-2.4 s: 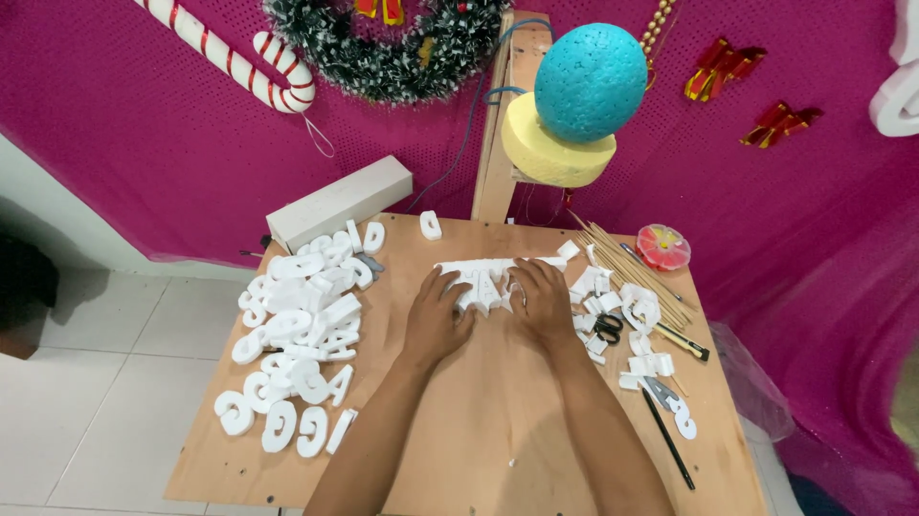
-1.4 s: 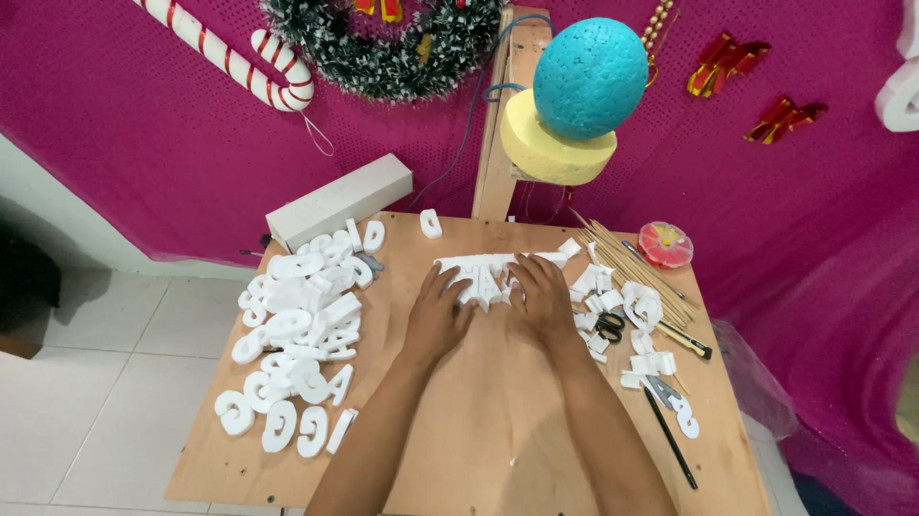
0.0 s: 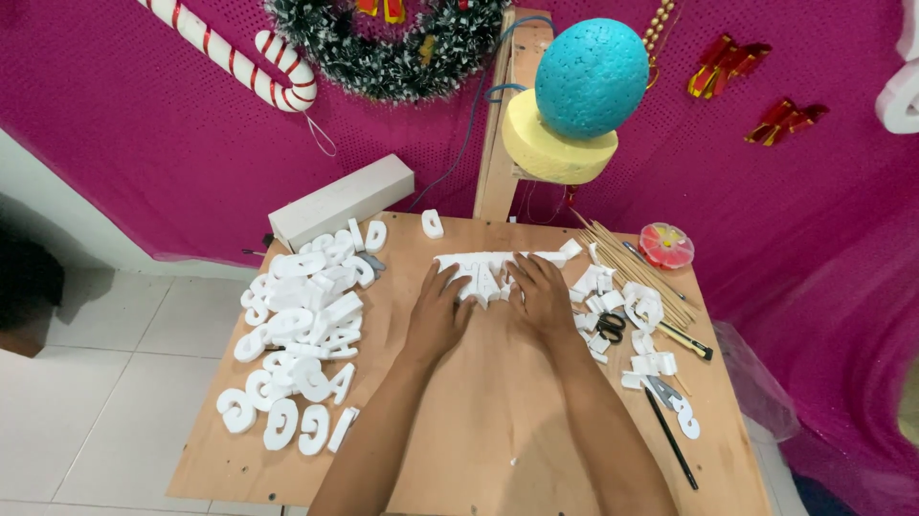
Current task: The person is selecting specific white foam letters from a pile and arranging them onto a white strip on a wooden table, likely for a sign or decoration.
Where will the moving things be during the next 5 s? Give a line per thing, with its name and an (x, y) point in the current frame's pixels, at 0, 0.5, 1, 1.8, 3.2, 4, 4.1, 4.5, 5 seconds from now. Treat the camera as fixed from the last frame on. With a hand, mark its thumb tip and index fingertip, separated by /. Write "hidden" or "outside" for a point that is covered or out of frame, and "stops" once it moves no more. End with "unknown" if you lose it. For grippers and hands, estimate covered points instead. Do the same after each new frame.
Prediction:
white foam strip with letter cutouts: (494, 277) (494, 276) (493, 277) (489, 270) (538, 405) (480, 349) (484, 356) stops
left hand: (473, 298)/(468, 279) (470, 298)/(467, 278) (469, 298)/(466, 278) (461, 294)/(461, 266) (497, 363)/(512, 333) (457, 371)/(460, 341) (464, 377)/(465, 348) (468, 377)/(469, 353) (471, 374)/(470, 351)
right hand: (516, 285)/(507, 264) (515, 286)/(506, 264) (514, 285)/(505, 264) (531, 271)/(523, 251) (604, 368)/(570, 347) (504, 367)/(516, 316) (505, 362)/(521, 323) (504, 356)/(516, 335) (507, 355)/(510, 324)

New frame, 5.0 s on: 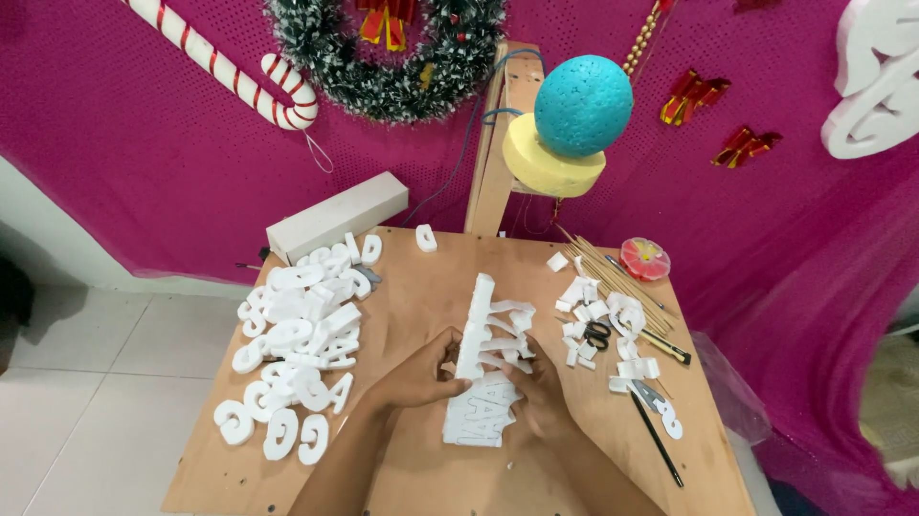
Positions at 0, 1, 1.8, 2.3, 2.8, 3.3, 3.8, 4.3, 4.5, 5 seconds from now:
white foam strip with letter cutouts: (485, 364) (481, 342) (484, 342) (477, 339) (476, 338) (479, 339) (480, 342) (472, 336) (473, 339) (476, 343)
left hand: (468, 382)/(466, 360) (472, 370)/(466, 334) (471, 371)/(467, 337) (467, 368)/(465, 327) (469, 366)/(467, 322) (471, 367)/(470, 319) (473, 370)/(472, 322) (484, 381)/(482, 318) (483, 389)/(487, 338) (488, 389)/(491, 334)
right hand: (502, 364)/(503, 334) (496, 370)/(498, 352) (498, 376)/(492, 344) (514, 359)/(507, 348) (514, 358)/(510, 350) (518, 359)/(514, 349) (518, 363)/(515, 354) (501, 374)/(504, 350) (502, 370)/(499, 348) (505, 372)/(501, 362)

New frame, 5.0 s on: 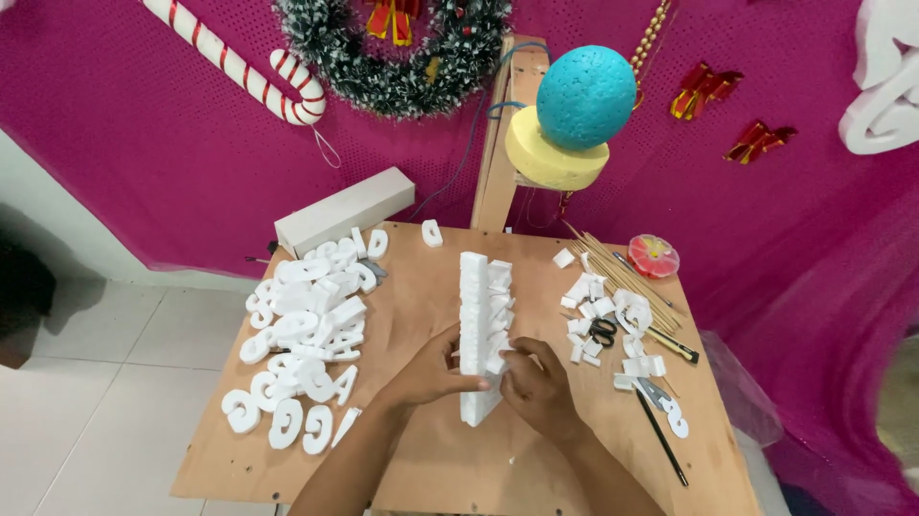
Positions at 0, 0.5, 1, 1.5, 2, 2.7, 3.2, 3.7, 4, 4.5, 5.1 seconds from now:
white foam strip with letter cutouts: (481, 338) (429, 305) (409, 299) stops
white foam letter A: (497, 358) (522, 342) (515, 341) (521, 308) (511, 288) (495, 284) stops
left hand: (491, 384)/(495, 329) (433, 314)/(418, 291) (458, 356)/(464, 328) (482, 370)/(490, 346) (471, 320)/(476, 293) (480, 311)/(483, 283) (477, 314)/(484, 289) stops
right hand: (509, 367)/(505, 357) (520, 352)/(528, 332) (517, 375)/(504, 336) (524, 325)/(516, 300) (519, 304)/(511, 280) (507, 302)/(499, 283) (503, 298)/(497, 278) (501, 303)/(498, 285) stops

